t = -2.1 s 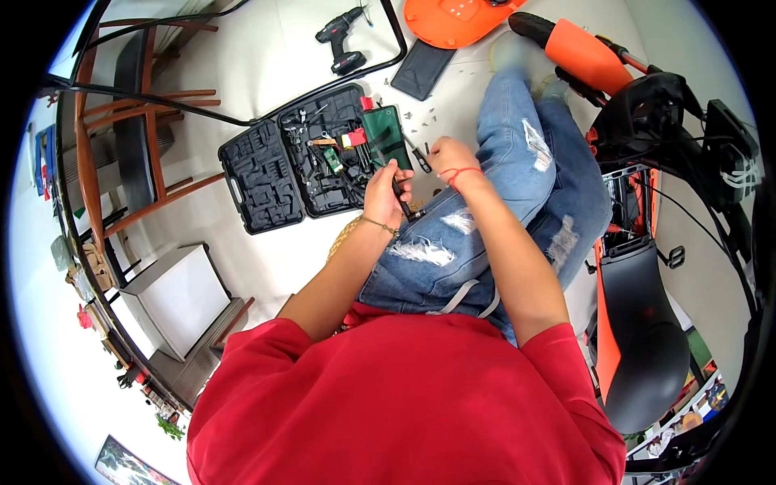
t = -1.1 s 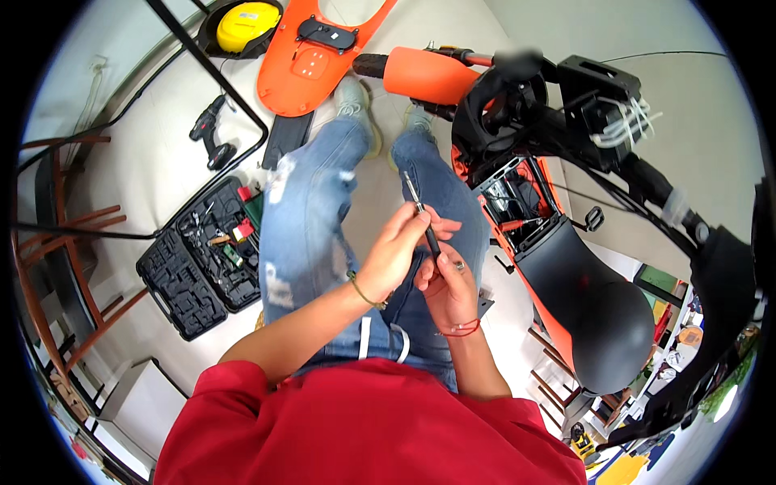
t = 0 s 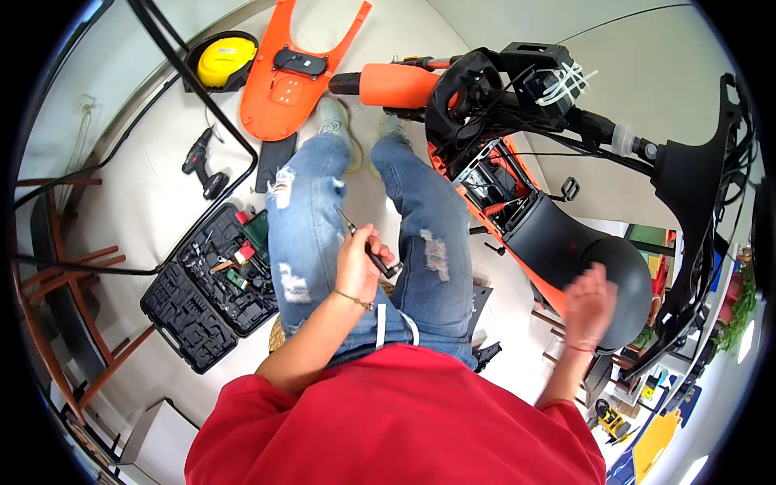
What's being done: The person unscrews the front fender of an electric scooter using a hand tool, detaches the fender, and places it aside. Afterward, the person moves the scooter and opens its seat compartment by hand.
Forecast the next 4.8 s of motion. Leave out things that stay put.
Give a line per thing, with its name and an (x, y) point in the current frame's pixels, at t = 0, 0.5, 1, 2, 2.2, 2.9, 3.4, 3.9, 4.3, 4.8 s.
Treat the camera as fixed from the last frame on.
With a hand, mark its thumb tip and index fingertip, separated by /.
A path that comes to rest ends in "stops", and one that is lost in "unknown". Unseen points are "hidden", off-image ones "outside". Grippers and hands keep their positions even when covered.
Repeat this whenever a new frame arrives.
black L-shaped socket screwdriver: (370, 251) (372, 271) (389, 220) (385, 74) stops
orange and black electric scooter: (500, 139) (503, 135) (496, 140) (491, 104) stops
left hand: (370, 226)/(375, 235) (373, 253)/(377, 257) (391, 203)/(402, 197) (382, 79)/(382, 87) (380, 71)/(383, 72) (382, 75)/(384, 67) (382, 75)/(385, 68) (380, 75)/(381, 61) (369, 83)/(371, 60) (367, 78)/(375, 59)
right hand: (604, 289)/(599, 273) (661, 343)/(663, 324) (626, 455)/(655, 372) (391, 106)/(388, 110) (385, 68)/(377, 71) (396, 61)/(386, 65) (398, 61)/(389, 65) (401, 62)/(392, 66) stops

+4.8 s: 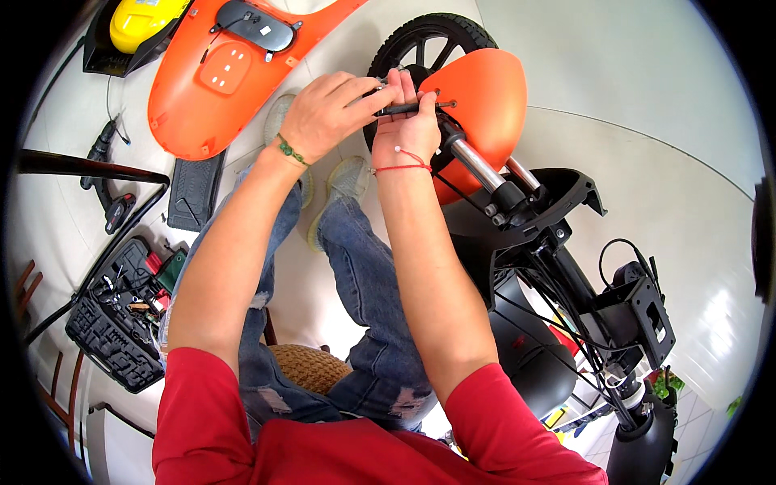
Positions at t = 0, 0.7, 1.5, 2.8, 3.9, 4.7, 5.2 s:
black L-shaped socket screwdriver: (403, 109) (399, 118) (415, 100) (404, 96) stops
left hand: (364, 112)/(394, 90) (378, 124)/(384, 88) (408, 91)/(399, 83) (396, 106)/(399, 95) (390, 102)/(377, 90) (393, 77)/(373, 121) (391, 81)/(387, 90)

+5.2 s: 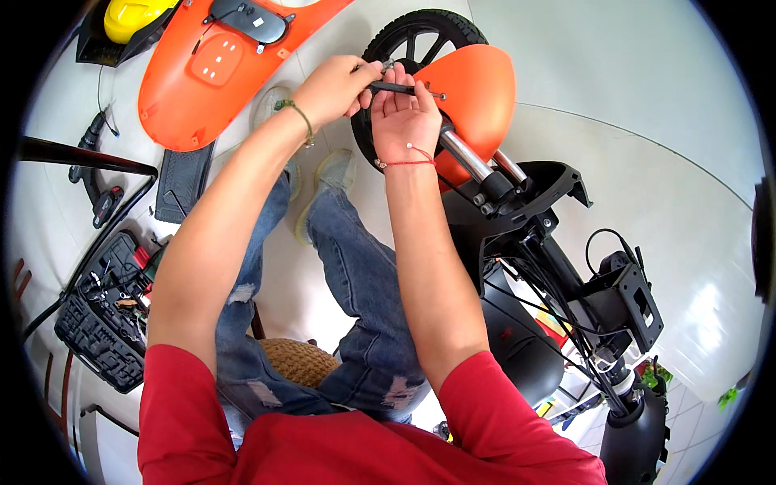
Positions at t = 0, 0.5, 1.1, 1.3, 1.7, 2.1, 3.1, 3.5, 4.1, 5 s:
black L-shaped socket screwdriver: (399, 89) (401, 86) (400, 73) (398, 79) (392, 90) (396, 85) (388, 102) (427, 100) (408, 92) (378, 80)
left hand: (385, 74)/(380, 82) (391, 81)/(393, 82) (381, 55)/(389, 63) (377, 65)/(363, 65) (385, 82)/(383, 92) (384, 66)/(386, 82) (381, 67)/(370, 78) (432, 76)/(429, 70) (441, 98)/(440, 89) (357, 68)/(353, 77)
right hand: (424, 79)/(411, 74) (424, 82)/(411, 78) (423, 78)/(408, 74) (417, 78)/(407, 78) (415, 77)/(399, 76) (420, 78)/(404, 73) (399, 87)/(397, 86) (394, 93)/(396, 102) (384, 117)/(384, 117) (397, 71)/(387, 66)

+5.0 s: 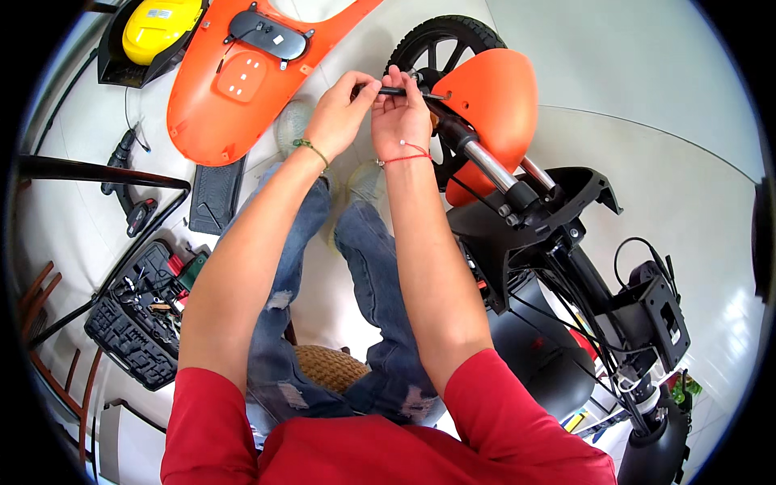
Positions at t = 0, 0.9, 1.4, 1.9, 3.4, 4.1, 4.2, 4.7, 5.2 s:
left hand: (373, 80)/(372, 89) (377, 110)/(377, 88) (364, 111)/(374, 76) (385, 93)/(369, 85) (392, 86)/(371, 90) (379, 66)/(377, 106) (375, 66)/(370, 99) (380, 72)/(380, 106) (394, 76)/(375, 104)
right hand: (415, 81)/(404, 76) (421, 81)/(411, 74) (424, 79)/(415, 74) (430, 82)/(414, 75) stops

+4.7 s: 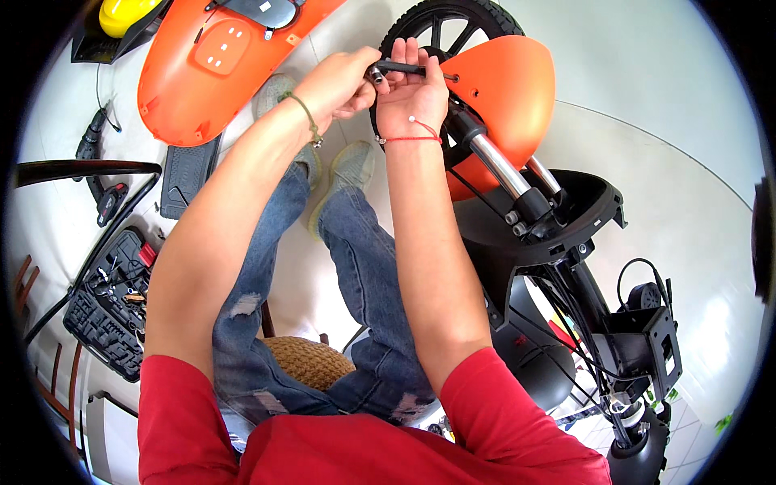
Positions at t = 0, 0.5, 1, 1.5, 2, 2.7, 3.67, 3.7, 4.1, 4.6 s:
black L-shaped socket screwdriver: (406, 68) (408, 77) (410, 68) (408, 63) (405, 61) (403, 63) (396, 66) (395, 65) (377, 93) (342, 242)
left hand: (382, 47)/(379, 87) (400, 54)/(373, 84) (393, 65)/(361, 75) (396, 60)/(367, 68) (392, 44)/(388, 49) (391, 38)/(375, 48) (373, 47)/(372, 62) (371, 46)/(371, 62) (333, 35)/(337, 37) (444, 71)/(447, 65)
right hand: (438, 60)/(424, 52) (440, 61)/(423, 53) (447, 60)/(430, 54) (430, 54)/(417, 52) (426, 53)/(414, 54) (426, 56)/(415, 55) (422, 61)/(415, 56) (421, 61)/(414, 55) (390, 67)/(386, 57) (334, 238)/(318, 213)

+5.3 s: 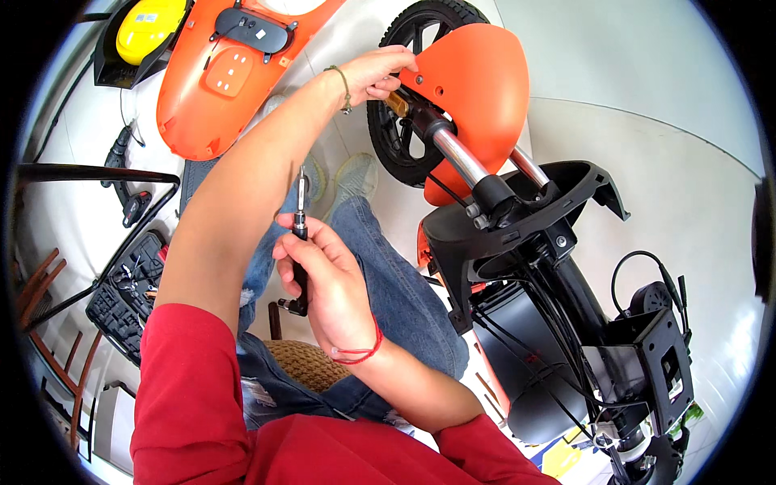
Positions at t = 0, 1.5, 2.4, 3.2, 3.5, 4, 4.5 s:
black L-shaped socket screwdriver: (299, 246) (309, 247) (313, 247) (283, 335) (254, 291) (280, 317) (250, 352)
orange and black electric scooter: (527, 242) (527, 242) (527, 242) (527, 242) (527, 242) (525, 379) (522, 389)
small fender screw: (420, 80) (417, 78) (394, 63) hidden hidden hidden hidden
left hand: (416, 69)/(415, 67) (420, 76)/(414, 75) (389, 55)/(401, 58) (310, 357)/(305, 371) (286, 311)/(291, 331) (306, 335)/(308, 348) (283, 362)/(286, 372)
right hand: (294, 237)/(284, 218) (306, 236)/(298, 217) (309, 234)/(299, 216) (267, 360)/(272, 332) (495, 478)/(512, 460) unknown

